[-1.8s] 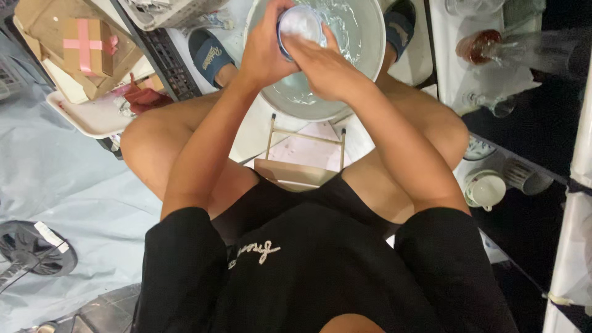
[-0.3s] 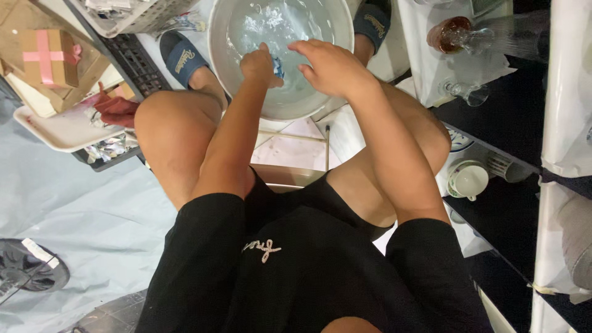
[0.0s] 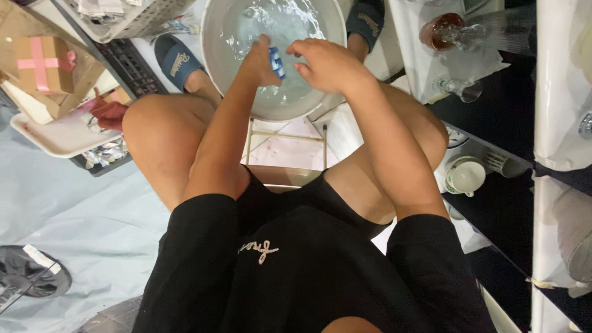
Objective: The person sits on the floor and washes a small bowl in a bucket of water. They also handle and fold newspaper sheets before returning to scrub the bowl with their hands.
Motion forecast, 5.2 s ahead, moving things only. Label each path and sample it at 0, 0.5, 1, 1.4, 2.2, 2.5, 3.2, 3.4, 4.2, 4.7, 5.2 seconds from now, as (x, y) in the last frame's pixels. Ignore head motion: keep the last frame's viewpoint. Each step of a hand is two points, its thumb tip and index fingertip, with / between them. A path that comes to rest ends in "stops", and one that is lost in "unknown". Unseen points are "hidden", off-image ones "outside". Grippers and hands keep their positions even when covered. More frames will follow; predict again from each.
small blue-and-white checkered bowl: (274, 63) (286, 47) (289, 46) (290, 50) (292, 45) (288, 42) (293, 72) (286, 76) (284, 76) (286, 74) (288, 67)
left hand: (277, 84)/(266, 38) (293, 71)/(277, 23) (296, 71)/(279, 22) (297, 74)/(279, 26) (297, 73)/(278, 21) (297, 73)/(278, 20) (293, 89)/(285, 42) (289, 97)/(281, 50) (284, 104)/(277, 58) (285, 101)/(279, 53) (288, 96)/(278, 52)
right hand: (297, 66)/(288, 52) (315, 62)/(292, 51) (313, 80)/(291, 69) (313, 79)/(283, 64) (307, 71)/(277, 44) (306, 72)/(276, 45) (303, 79)/(280, 66) (304, 79)/(279, 69) (308, 77)/(285, 63) stops

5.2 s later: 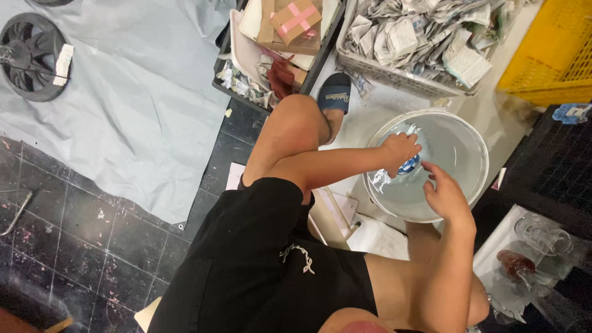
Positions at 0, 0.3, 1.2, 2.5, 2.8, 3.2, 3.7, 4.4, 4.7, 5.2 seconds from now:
small blue-and-white checkered bowl: (408, 163) (405, 165) (399, 163) (419, 175) (424, 165) (428, 168) (426, 169) (426, 168) (429, 164) (405, 153)
left hand: (389, 176)/(412, 149) (387, 176)/(409, 150) (382, 175)/(397, 152) (406, 188)/(431, 157) (407, 181)/(435, 149) (411, 182)/(438, 149) (409, 181)/(439, 150) (409, 183)/(436, 151) (412, 175)/(441, 147) (394, 168)/(415, 140)
right hand: (427, 185)/(423, 163) (427, 186)/(424, 165) (428, 183)/(428, 163) (417, 195)/(417, 166) (413, 191)/(405, 173) (416, 191)/(406, 166) (420, 184)/(418, 160) (410, 188)/(413, 163) (414, 189)/(413, 166) (433, 193)/(431, 171)

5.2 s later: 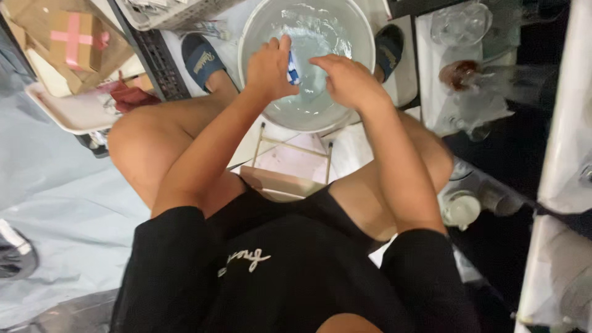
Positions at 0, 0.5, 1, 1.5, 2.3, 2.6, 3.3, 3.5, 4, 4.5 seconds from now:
small blue-and-white checkered bowl: (290, 68) (306, 79) (284, 85) (291, 72) (296, 59) (302, 61) (299, 59) (298, 62) stops
left hand: (293, 89)/(285, 48) (309, 99)/(297, 63) (300, 87)/(272, 74) (300, 81)/(280, 68) (307, 69)/(281, 48) (311, 79)/(296, 42) (300, 80)/(292, 36) (297, 80)/(290, 34) (297, 87)/(292, 39) (299, 87)/(295, 38)
right hand: (334, 84)/(315, 66) (325, 81)/(310, 58) (327, 76)/(316, 51) (325, 74)/(314, 50) (322, 73)/(316, 49) (329, 66)/(320, 47) (311, 88)/(289, 68) (315, 91)/(294, 80) (316, 86)/(298, 78) (318, 85)/(303, 77)

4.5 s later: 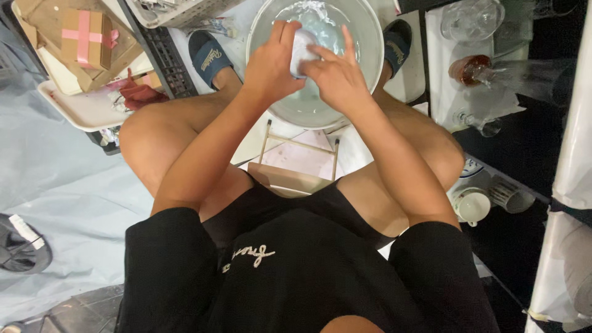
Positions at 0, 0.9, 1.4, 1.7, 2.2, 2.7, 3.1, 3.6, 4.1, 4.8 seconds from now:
small blue-and-white checkered bowl: (304, 54) (308, 49) (307, 49) (306, 50) (298, 54) (295, 70) (299, 63) (287, 56) (306, 50) (292, 81)
left hand: (303, 78)/(298, 27) (304, 75)/(303, 23) (307, 76)/(302, 22) (308, 77)/(302, 22) (298, 76)/(290, 32) (302, 88)/(279, 68) (309, 55)/(290, 68) (298, 59)/(275, 49) (307, 73)/(306, 24) (294, 101)/(291, 57)
right hand: (323, 76)/(307, 68) (318, 79)/(294, 63) (321, 75)/(302, 67) (320, 74)/(298, 60) (329, 69)/(316, 42) (330, 66)/(320, 42) (328, 68)/(320, 41) (328, 69)/(321, 43) (339, 61)/(315, 46) (314, 101)/(293, 87)

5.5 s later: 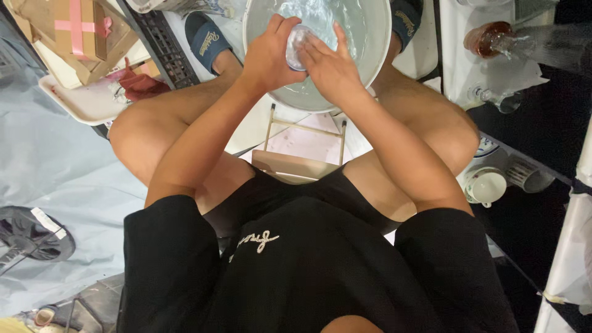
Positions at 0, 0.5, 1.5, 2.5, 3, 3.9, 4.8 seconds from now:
small blue-and-white checkered bowl: (301, 47) (303, 47) (302, 33) (297, 32) (298, 61) (293, 46) (302, 47)
left hand: (303, 70)/(298, 20) (304, 69)/(301, 21) (301, 57)/(296, 7) (294, 55)/(286, 10) (299, 83)/(290, 38) (301, 55)/(275, 27) (310, 68)/(294, 21)
right hand: (316, 66)/(299, 51) (321, 66)/(301, 55) (327, 64)/(300, 55) (335, 45)/(315, 28) (334, 45)/(322, 24) (331, 48)/(322, 23) (309, 72)/(288, 54)

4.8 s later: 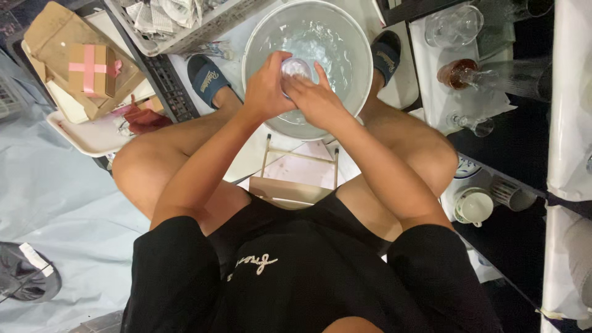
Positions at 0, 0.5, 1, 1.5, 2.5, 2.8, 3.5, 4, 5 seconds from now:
left hand: (303, 94)/(289, 54) (299, 96)/(288, 56) (296, 98)/(288, 58) (299, 93)/(290, 54) (302, 87)/(293, 50) (298, 84)/(291, 47) (295, 89)/(288, 50) (289, 97)/(287, 62) (299, 68)/(287, 94)
right hand: (303, 98)/(284, 82) (308, 99)/(285, 84) (311, 100)/(291, 94) (312, 102)/(288, 88) (309, 99)/(287, 76) (310, 97)/(291, 78) (313, 101)/(290, 85) (326, 95)/(309, 78) (318, 81)/(305, 60)

